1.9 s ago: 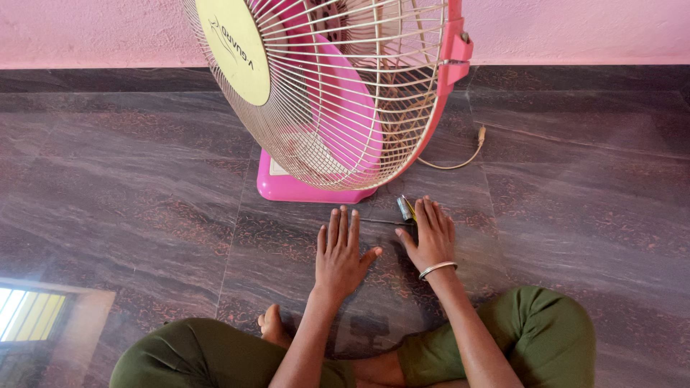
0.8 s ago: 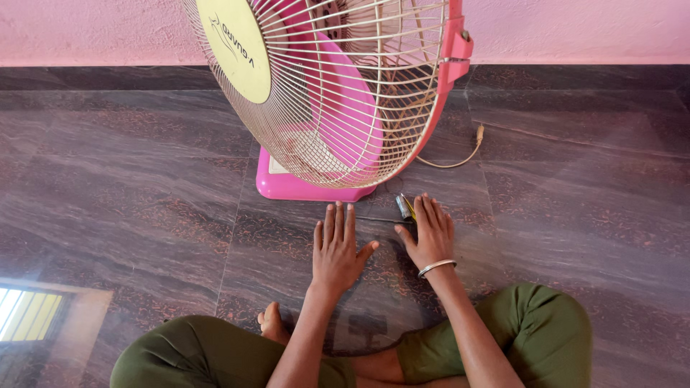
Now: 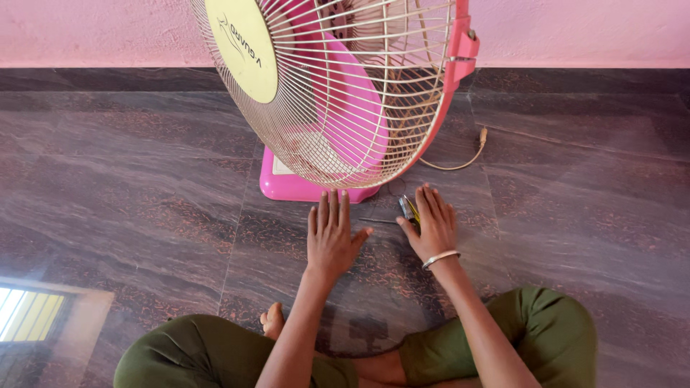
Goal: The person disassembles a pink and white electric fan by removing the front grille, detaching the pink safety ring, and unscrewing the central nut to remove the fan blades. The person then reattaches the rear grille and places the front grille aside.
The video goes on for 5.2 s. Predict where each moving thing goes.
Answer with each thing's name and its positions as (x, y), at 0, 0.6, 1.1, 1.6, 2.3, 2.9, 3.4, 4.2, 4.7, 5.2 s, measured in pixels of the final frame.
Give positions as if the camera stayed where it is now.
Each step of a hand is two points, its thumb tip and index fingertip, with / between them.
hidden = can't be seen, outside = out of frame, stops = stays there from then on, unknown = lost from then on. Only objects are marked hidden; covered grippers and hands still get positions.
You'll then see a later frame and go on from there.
pink and white table fan: (340, 96) (337, 96) (347, 101) (362, 106) (383, 109) (359, 112) (368, 127) (373, 149) (380, 162) (384, 160)
left hand: (371, 227)/(341, 191) (299, 188)/(260, 180) (272, 181)/(254, 187) (268, 187)/(254, 188) (262, 187)/(260, 185) (251, 183)/(253, 192) (227, 184)/(219, 197) (184, 191)/(159, 203) (163, 183)/(138, 191) (168, 174)/(135, 178)
right hand: (398, 220)/(421, 188) (366, 163)/(363, 156) (367, 150)/(368, 129) (366, 149)/(370, 130) (371, 161)/(376, 143) (357, 159)/(363, 143) (367, 182)/(374, 167) (362, 202)/(368, 191) (345, 203)/(352, 194) (337, 198)/(346, 190)

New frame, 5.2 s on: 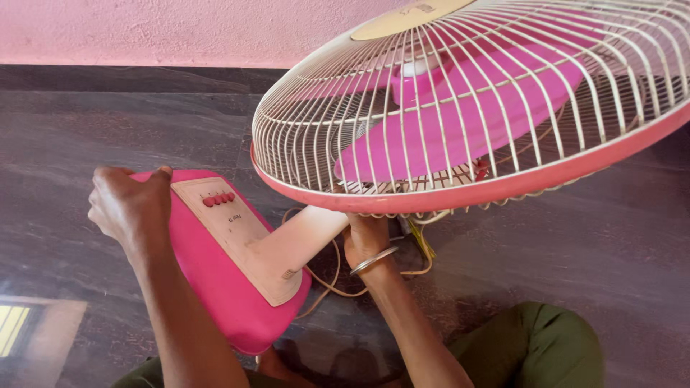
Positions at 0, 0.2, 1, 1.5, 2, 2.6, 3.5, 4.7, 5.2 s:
pink and white table fan: (399, 162) (399, 161) (390, 178) (388, 185) (380, 185) (376, 184) (376, 185) (374, 193) (374, 194)
left hand: (166, 173)/(129, 177) (168, 167)/(149, 181) (175, 159)/(148, 164) (184, 156)/(145, 157) (181, 156)/(152, 154) (176, 160)/(149, 158) (341, 132)/(327, 105) (372, 193)/(343, 126) (367, 190)/(339, 126)
right hand: (346, 201)/(354, 192) (342, 198)/(356, 183) (336, 200)/(343, 189) (336, 205)/(345, 195) (333, 208)/(342, 201) (332, 207)/(338, 205) (330, 206)/(339, 201) (309, 233)/(312, 222) (386, 298)/(382, 300)

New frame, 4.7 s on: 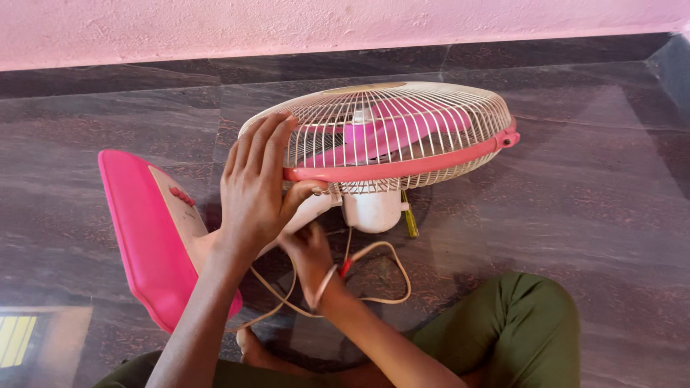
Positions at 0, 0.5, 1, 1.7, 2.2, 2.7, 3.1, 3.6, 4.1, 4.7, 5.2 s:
yellow screwdriver: (409, 216) (409, 216) (409, 216) (409, 216) (404, 215) (427, 209) (505, 194) (585, 170) (575, 160) (583, 155) (573, 156)
left hand: (327, 187)/(287, 119) (321, 184)/(284, 119) (318, 187)/(281, 122) (318, 189)/(281, 121) (317, 189)/(279, 120) (329, 188)/(288, 114) (444, 237)/(452, 199) (438, 209)/(465, 180) (442, 202)/(456, 171) (456, 191)/(459, 165) (458, 189)/(460, 161)
right hand: (279, 231)/(282, 218) (361, 288)/(358, 290) (324, 236)/(327, 238) (326, 247)/(322, 239) (404, 222)/(420, 205) (420, 217)/(415, 218) (478, 204)/(471, 198) (478, 188)/(461, 187) (475, 180)/(460, 177) (476, 175)/(462, 176) (479, 173)/(462, 171)

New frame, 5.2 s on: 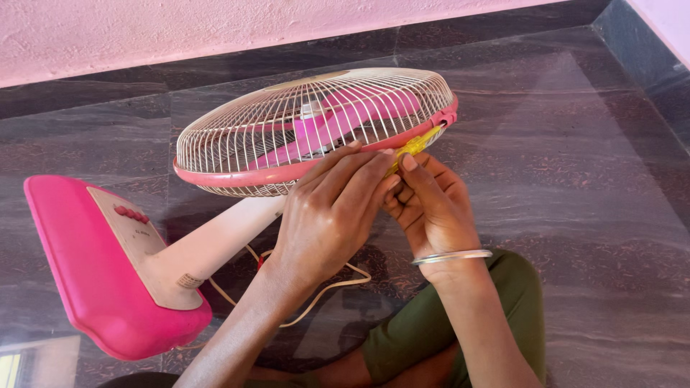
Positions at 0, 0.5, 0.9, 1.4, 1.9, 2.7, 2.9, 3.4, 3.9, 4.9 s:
yellow screwdriver: (413, 145) (407, 145) (416, 141) (418, 130) (411, 133) (409, 137) (415, 135) (417, 134) (399, 137) (395, 138)
left hand: (390, 179)/(387, 151) (393, 173)/(386, 146) (379, 170)/(384, 133) (376, 152)/(384, 130) (379, 146)/(388, 135) (379, 150)/(379, 131) (381, 152)/(384, 133) (384, 149)/(390, 134) (382, 137)/(371, 138) (346, 164)/(357, 142)
right hand: (414, 161)/(399, 159) (443, 163)/(448, 156) (428, 154)/(437, 90) (416, 152)/(432, 96) (416, 153)/(432, 102) (410, 153)/(425, 98) (410, 152)/(427, 97) (408, 152)/(422, 101) (404, 153)/(420, 99) (402, 151)/(417, 98)

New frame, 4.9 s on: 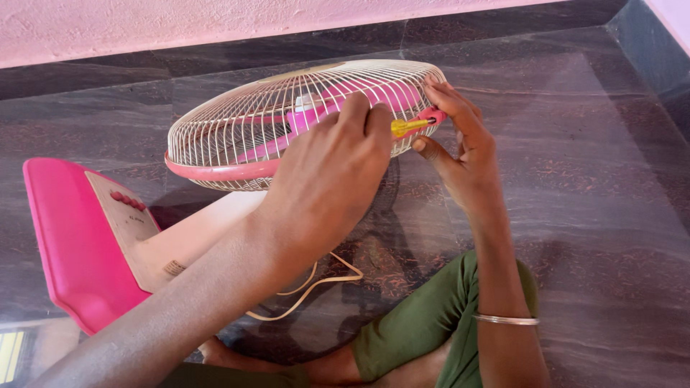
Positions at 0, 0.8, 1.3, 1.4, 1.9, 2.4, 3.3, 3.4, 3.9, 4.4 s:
yellow screwdriver: (399, 128) (394, 128) (411, 125) (411, 125) (404, 126) (414, 118) (397, 135) (398, 136) stops
left hand: (351, 156)/(362, 135) (359, 148)/(363, 131) (367, 154)/(375, 132) (368, 147)/(374, 128) (379, 135)/(374, 134) (367, 140)/(382, 118) (406, 145)/(379, 120) (390, 151)/(373, 129) (391, 141)/(375, 145) (411, 143)/(376, 141)

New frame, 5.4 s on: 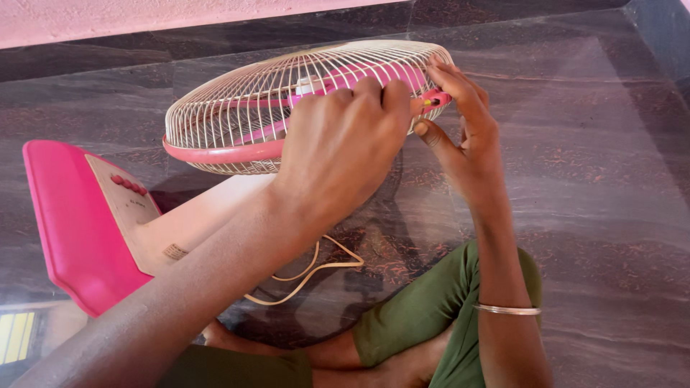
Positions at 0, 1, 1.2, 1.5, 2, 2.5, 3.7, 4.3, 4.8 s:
yellow screwdriver: (424, 103) (407, 113) (419, 108) (408, 107) (426, 104) (416, 106) (419, 107) hidden hidden
left hand: (399, 109)/(376, 112) (408, 142)/(383, 102) (376, 134)/(386, 111) (381, 117)/(374, 106) (391, 125)/(390, 114) (406, 111)/(386, 100) (376, 120)/(385, 82) (397, 112)/(393, 84) (389, 120)/(397, 90)

